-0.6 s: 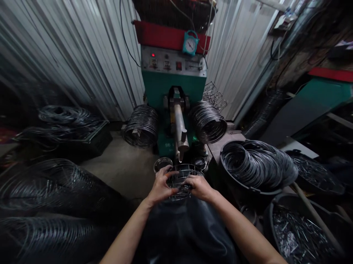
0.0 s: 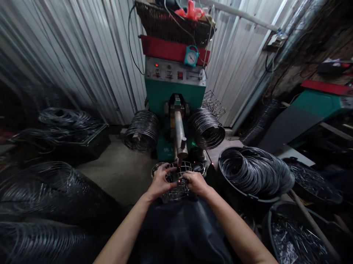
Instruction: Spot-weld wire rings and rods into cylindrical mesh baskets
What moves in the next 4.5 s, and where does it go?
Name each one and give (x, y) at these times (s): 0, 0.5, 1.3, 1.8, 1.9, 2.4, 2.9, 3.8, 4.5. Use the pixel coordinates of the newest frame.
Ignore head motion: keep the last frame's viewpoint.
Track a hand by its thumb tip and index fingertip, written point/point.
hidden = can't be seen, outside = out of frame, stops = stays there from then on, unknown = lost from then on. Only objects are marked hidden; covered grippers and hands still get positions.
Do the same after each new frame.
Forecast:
cylindrical wire basket: (178, 181) (179, 174) (176, 172) (174, 170) (173, 170) (174, 186) (179, 191) (179, 183) (177, 177)
bunch of short metal rods: hidden (199, 185) (207, 211) (216, 216) (216, 218) (208, 212) (189, 195) hidden hidden
left hand: (176, 182)/(175, 169) (175, 177)/(174, 164) (174, 169)/(171, 159) (168, 178)/(155, 165) (167, 177)/(155, 166) (169, 194)/(159, 173) (176, 200)/(175, 184) (174, 186)/(175, 172) (176, 175)/(174, 163)
right hand: (185, 182)/(179, 180) (193, 186)/(194, 184) (204, 203)/(204, 201) (214, 205)/(213, 203) (213, 206)/(212, 204) (204, 214)/(201, 210) (187, 198)/(182, 194) (184, 190)/(178, 187) (183, 176)/(178, 175)

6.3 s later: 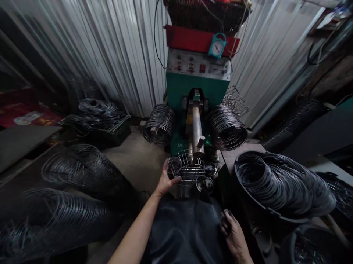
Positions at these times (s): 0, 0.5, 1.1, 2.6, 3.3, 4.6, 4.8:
cylindrical wire basket: (186, 168) (184, 181) (192, 196) (193, 197) (190, 186) (190, 177) (192, 174)
bunch of short metal rods: (225, 222) (221, 225) (208, 199) (202, 204) hidden hidden (210, 181)
left hand: (180, 178)/(168, 159) (181, 188)/(172, 175) (188, 205)/(187, 195) (187, 205)/(190, 195) (184, 189)/(187, 182) (189, 174)/(188, 167) (189, 174)/(188, 168)
right hand: (226, 213)/(224, 212) (216, 221)/(215, 221) (206, 206)/(205, 199) (197, 207)/(192, 202) (194, 193)/(188, 189) (195, 176)/(190, 172) (201, 182)/(203, 176)

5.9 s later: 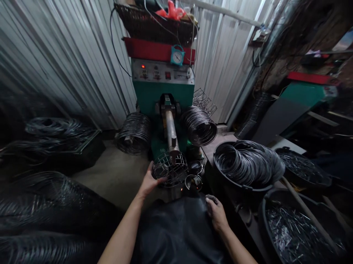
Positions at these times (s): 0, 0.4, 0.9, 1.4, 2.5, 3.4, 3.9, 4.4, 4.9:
cylindrical wire basket: (170, 169) (170, 174) (178, 192) (178, 192) (173, 180) (172, 174) (171, 170) (175, 175) (175, 178)
bunch of short metal rods: (210, 208) (205, 209) (189, 187) (188, 192) hidden (196, 193) (203, 205) (207, 214) (212, 221)
left hand: (166, 176)/(154, 159) (165, 180)/(153, 165) (175, 199)/(173, 175) (175, 199)/(172, 173) (170, 183)/(165, 162) (170, 174)/(161, 157) (170, 168)/(160, 155) (171, 177)/(164, 160) (172, 181)/(164, 162)
right hand: (206, 198)/(206, 198) (201, 209)/(199, 209) (186, 197)/(185, 190) (186, 194)/(179, 194) (178, 182)/(173, 180) (191, 188)/(192, 187) (200, 195)/(200, 195) (204, 205)/(203, 204) (204, 218)/(204, 217)

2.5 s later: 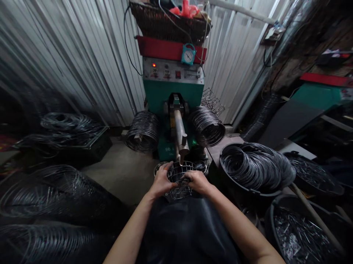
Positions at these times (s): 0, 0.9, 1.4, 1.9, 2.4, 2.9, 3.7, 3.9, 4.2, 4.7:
cylindrical wire basket: (180, 180) (179, 174) (178, 170) (181, 175) (182, 178) (177, 178) (182, 194) stops
bunch of short metal rods: hidden (203, 195) (210, 207) (213, 216) (218, 224) (214, 220) (192, 197) (191, 195) (190, 197) hidden
left hand: (177, 184)/(173, 162) (177, 174)/(168, 157) (177, 168)/(167, 154) (178, 177)/(171, 160) (179, 181)/(172, 162) (171, 189)/(160, 174) (178, 202)/(178, 184) (179, 200)/(177, 188) (178, 200)/(177, 188) (176, 196)/(178, 183)
right hand: (185, 182)/(181, 180) (198, 189)/(199, 188) (206, 197)/(206, 196) (211, 207)/(210, 206) (210, 220)/(210, 219) (209, 218)/(207, 218) (189, 199)/(183, 198) (188, 197)/(182, 193) stops

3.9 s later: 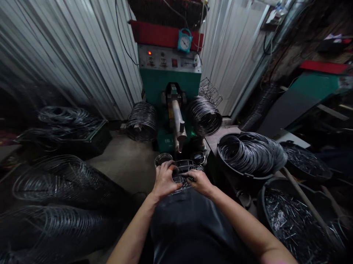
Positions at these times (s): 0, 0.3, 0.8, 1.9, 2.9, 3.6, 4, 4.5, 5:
cylindrical wire basket: (182, 175) (181, 175) (182, 175) (180, 160) (176, 157) (178, 156) (181, 164) stops
bunch of short metal rods: (190, 178) (189, 180) hidden hidden (216, 186) (209, 192) (211, 193) (207, 172) (201, 168)
left hand: (179, 182)/(177, 172) (178, 182)/(177, 171) (176, 179)/(177, 168) (178, 158)/(175, 150) (160, 156)/(150, 149) (177, 158)/(167, 142) (178, 167)/(173, 148) (180, 167)/(171, 147) (173, 142)/(171, 143)
right hand: (187, 180)/(181, 177) (187, 182)/(180, 179) (186, 181)/(180, 178) (184, 158)/(184, 152) (215, 177)/(215, 176) (207, 182)/(204, 184) (210, 183)/(207, 182) (203, 169)/(200, 170) (182, 144)/(183, 147)

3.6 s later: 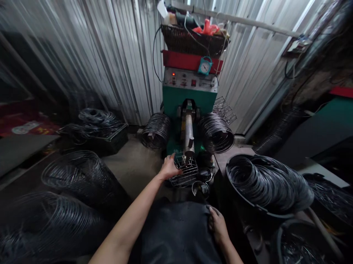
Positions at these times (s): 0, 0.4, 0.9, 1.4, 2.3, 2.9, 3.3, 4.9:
cylindrical wire basket: (183, 170) (184, 180) (184, 181) (185, 178) (106, 244) (57, 171) (53, 172) hidden
round wire grid frame: hidden hidden hidden (185, 171) (175, 193) (172, 195) (170, 196) (189, 229)
bunch of short metal rods: (211, 219) (213, 221) (211, 194) (205, 188) (194, 176) (193, 186) (192, 194) (230, 168)
left hand: (182, 172)/(175, 154) (181, 182)/(179, 161) (183, 182)/(178, 160) (180, 155)/(179, 156) (105, 209)/(113, 206) (72, 170)/(73, 173) (106, 172)/(106, 167) (176, 218)/(174, 206)
right hand: (210, 206)/(207, 207) (214, 208)/(210, 206) (207, 190)/(203, 190) (189, 158)/(190, 162) (185, 178)/(188, 181) unknown

